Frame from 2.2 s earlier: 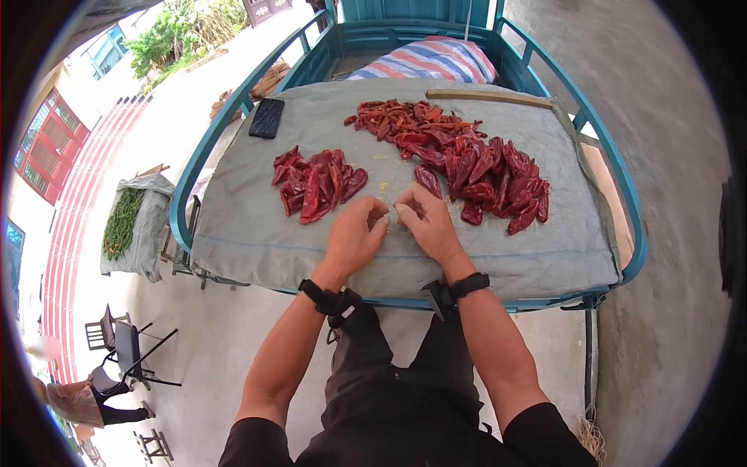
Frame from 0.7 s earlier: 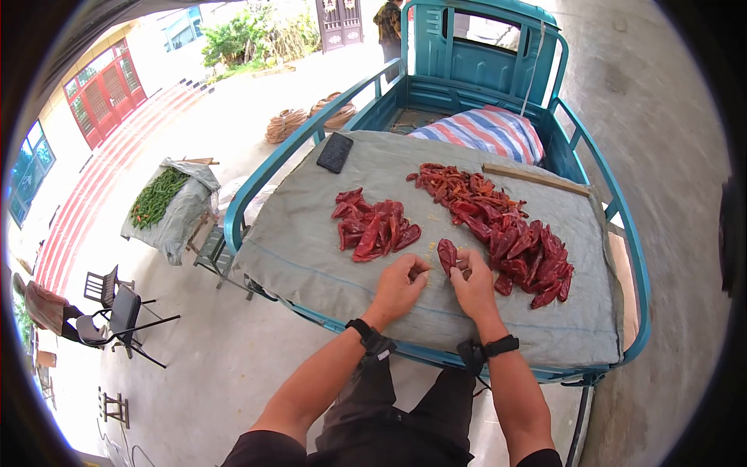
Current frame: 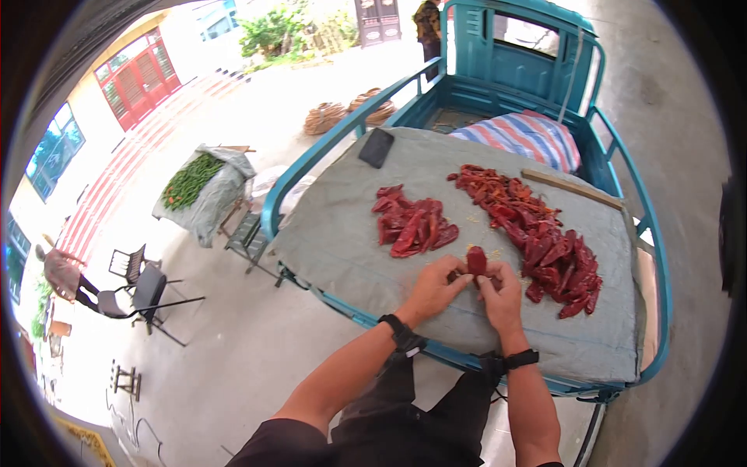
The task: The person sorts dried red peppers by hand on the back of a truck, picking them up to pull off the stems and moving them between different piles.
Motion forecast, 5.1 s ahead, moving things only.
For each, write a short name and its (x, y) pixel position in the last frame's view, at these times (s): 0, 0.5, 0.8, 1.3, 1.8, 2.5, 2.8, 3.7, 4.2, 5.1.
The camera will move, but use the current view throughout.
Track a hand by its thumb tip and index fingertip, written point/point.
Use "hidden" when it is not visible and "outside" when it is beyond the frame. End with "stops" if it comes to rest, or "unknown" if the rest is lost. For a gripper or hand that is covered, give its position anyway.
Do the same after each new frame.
plump dark red dried pepper: (476, 262) (475, 264) (471, 260) (467, 261) (390, 226) hidden hidden hidden hidden hidden
left hand: (469, 280)/(465, 272) (467, 278)/(461, 270) (465, 271)/(460, 269) (462, 269)/(458, 269) (404, 221)/(399, 221) (439, 243)/(436, 239) (459, 281)/(460, 275) (451, 275)/(450, 270) stops
right hand: (480, 277)/(482, 270) (477, 278)/(480, 273) (477, 276)/(480, 272) (476, 278)/(477, 275) (478, 278)/(479, 276) (478, 280)/(480, 277) (478, 280)/(482, 276) (529, 246)/(542, 223) (501, 268)/(506, 240) (496, 278)/(494, 259)

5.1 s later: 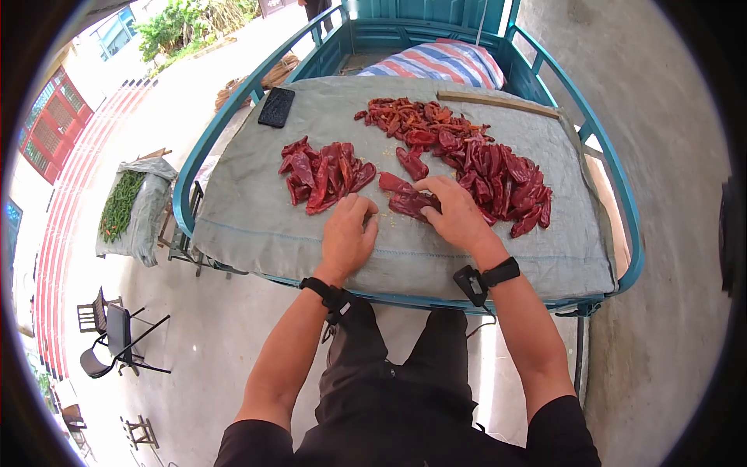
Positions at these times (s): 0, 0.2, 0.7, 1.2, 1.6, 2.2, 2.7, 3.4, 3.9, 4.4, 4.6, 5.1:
tapered red dried pepper: (396, 183) (396, 183) (396, 183) (396, 183) (396, 183) (396, 183) (396, 183) (396, 183) (396, 183) (396, 183) (395, 180) (392, 161)
slender red dried pepper: hidden hidden (446, 210) (446, 210) (441, 206) hidden hidden hidden hidden hidden hidden (410, 193)
wrinkled dark red dried pepper: hidden (443, 196) (459, 209) (456, 192) (437, 180) (407, 163) (363, 186) stops
glossy red dried pepper: (412, 163) (412, 163) (412, 163) (412, 163) (412, 163) (412, 163) (402, 156) (409, 158) (355, 166) (355, 166) (355, 166) hidden
right hand: (426, 209)/(419, 189) (448, 200)/(442, 182) (464, 200)/(466, 189) (459, 201)/(463, 191) (442, 213)/(450, 200) (404, 177)/(414, 171) (401, 159)/(406, 151) (416, 163)/(426, 155) (362, 145)/(368, 149) (405, 185)/(412, 173) (400, 189)/(410, 177) (397, 166)/(407, 166)

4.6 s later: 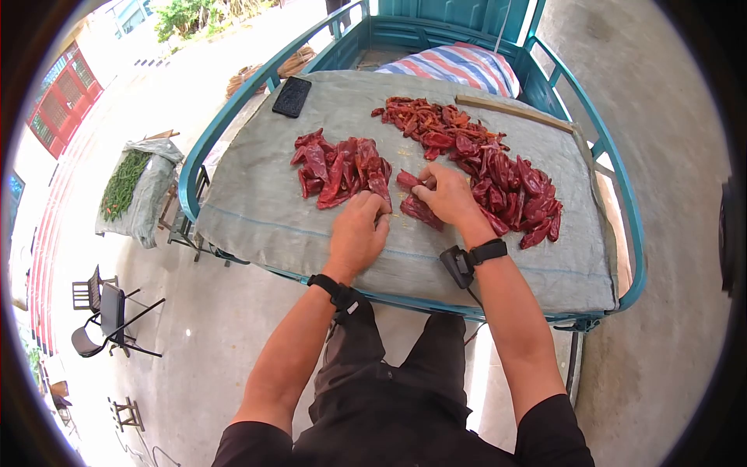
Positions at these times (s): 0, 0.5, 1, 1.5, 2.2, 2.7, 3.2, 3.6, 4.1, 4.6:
tapered red dried pepper: (410, 181) (409, 162) (413, 176) stops
broad dark red dried pepper: (419, 210) (419, 210) (419, 210) (419, 210) (419, 213) (429, 195) hidden hidden hidden hidden
slender red dried pepper: hidden (425, 196) (423, 189) (398, 181) stops
short red dried pepper: hidden hidden hidden hidden hidden (439, 140) (436, 140) (437, 163) (436, 169) (439, 164)
right hand: (414, 190)/(425, 179) (414, 168)/(423, 168) (427, 193)/(436, 182) (418, 174)/(429, 169) (421, 213)/(430, 210) (419, 199)/(424, 191) (452, 151)/(443, 126) (457, 165)/(446, 153) (449, 170)/(438, 160) (440, 170)/(436, 156)

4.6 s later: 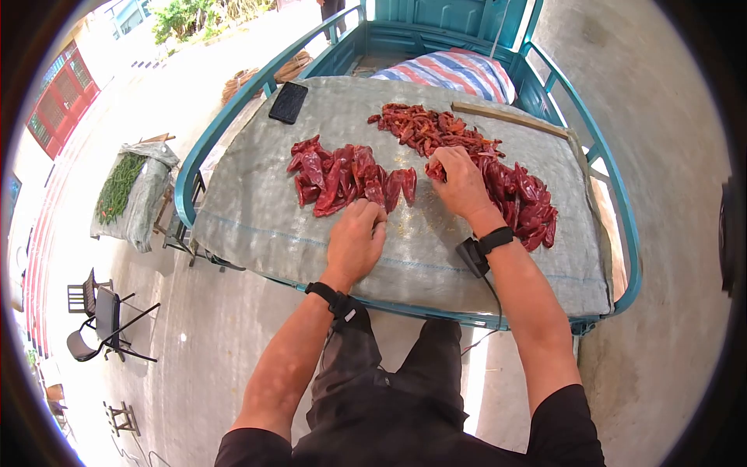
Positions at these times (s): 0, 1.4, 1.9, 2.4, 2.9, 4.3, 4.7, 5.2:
short red dried pepper: (435, 172) (398, 176) (398, 176) hidden hidden hidden hidden hidden
small red dried pepper: hidden (421, 141) (382, 166) hidden hidden hidden hidden hidden
handful of dried red peppers: hidden hidden hidden (490, 202) (483, 182) (445, 199) (430, 212) (428, 206)
right hand: (436, 177)/(433, 164) (414, 150)/(422, 132) (384, 132)/(396, 145) (421, 196)/(427, 185) (477, 179)/(494, 154) (445, 212)/(446, 176) (441, 211)/(435, 182) (423, 230)/(431, 184)

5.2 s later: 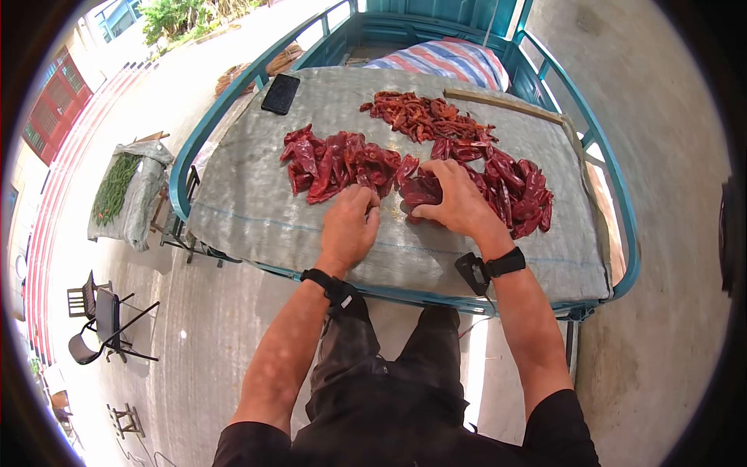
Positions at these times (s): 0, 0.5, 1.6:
handful of dried red peppers: (421, 189) (421, 185) (364, 156)
right hand: (417, 214)/(424, 168) (415, 214)/(424, 183) (367, 174)/(373, 148)

